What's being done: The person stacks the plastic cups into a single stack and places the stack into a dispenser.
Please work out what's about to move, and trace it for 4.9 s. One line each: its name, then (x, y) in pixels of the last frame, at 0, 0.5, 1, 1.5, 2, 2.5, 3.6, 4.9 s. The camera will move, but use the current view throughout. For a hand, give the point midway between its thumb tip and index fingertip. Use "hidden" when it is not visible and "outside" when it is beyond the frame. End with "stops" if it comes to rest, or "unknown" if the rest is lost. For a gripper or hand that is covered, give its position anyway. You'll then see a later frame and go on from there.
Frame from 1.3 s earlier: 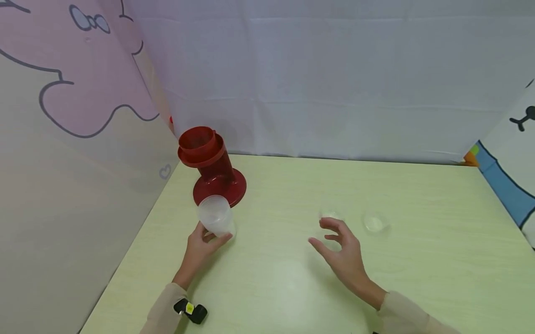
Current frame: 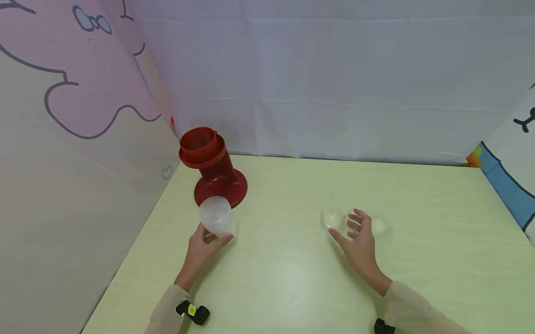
clear plastic cup: (334, 214) (335, 213) (336, 210) (333, 211) (328, 211) (321, 209) (303, 207) (280, 203)
right hand: (341, 220) (338, 214) (335, 209) (331, 210) (326, 211) (320, 210) (301, 208) (279, 202)

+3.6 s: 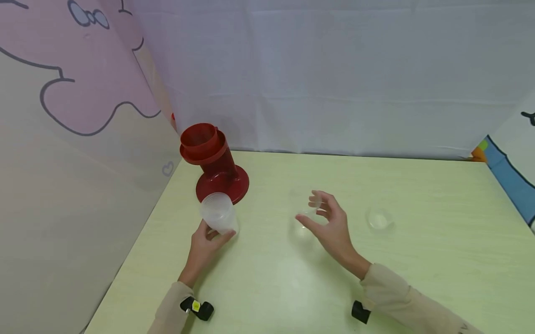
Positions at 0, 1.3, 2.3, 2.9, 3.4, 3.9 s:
clear plastic cup: (305, 205) (282, 200) (261, 197) (248, 194) (237, 191) (230, 187)
right hand: (303, 205) (281, 199) (262, 194) (250, 193) (239, 188) (231, 184)

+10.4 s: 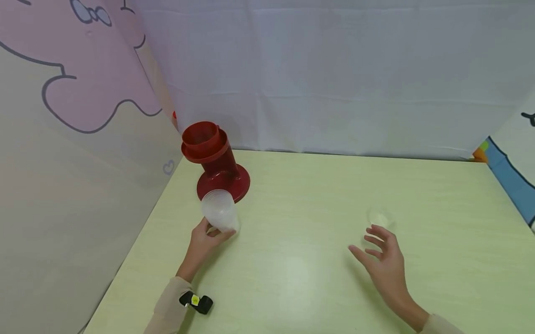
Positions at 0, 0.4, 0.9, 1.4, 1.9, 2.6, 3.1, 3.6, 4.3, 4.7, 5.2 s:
clear plastic cup: (381, 215) (381, 215) (381, 215) (379, 213) (373, 214) (351, 217) (340, 215) (324, 214) (303, 210) (293, 207) (287, 205)
right hand: (360, 236) (377, 239) (390, 226) (382, 217) (373, 220) (351, 222) (340, 220) (325, 219) (302, 213) (295, 211) (289, 209)

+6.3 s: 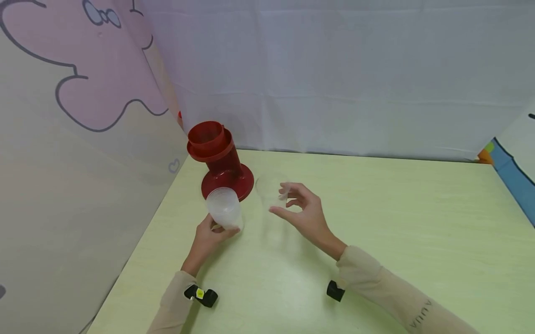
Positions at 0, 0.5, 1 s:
clear plastic cup: (273, 194) (261, 186) (242, 177)
right hand: (274, 198) (263, 187) (244, 176)

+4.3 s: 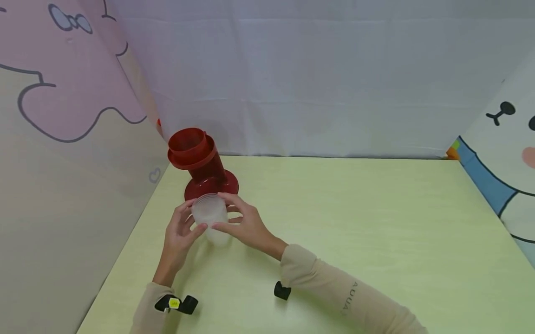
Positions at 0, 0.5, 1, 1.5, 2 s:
stack of translucent plastic cups: (211, 218) (211, 211) (207, 194) (202, 182) (193, 168)
left hand: (200, 213) (196, 202) (192, 184) (185, 171) (174, 154)
right hand: (213, 211) (216, 204) (212, 186) (206, 172) (195, 156)

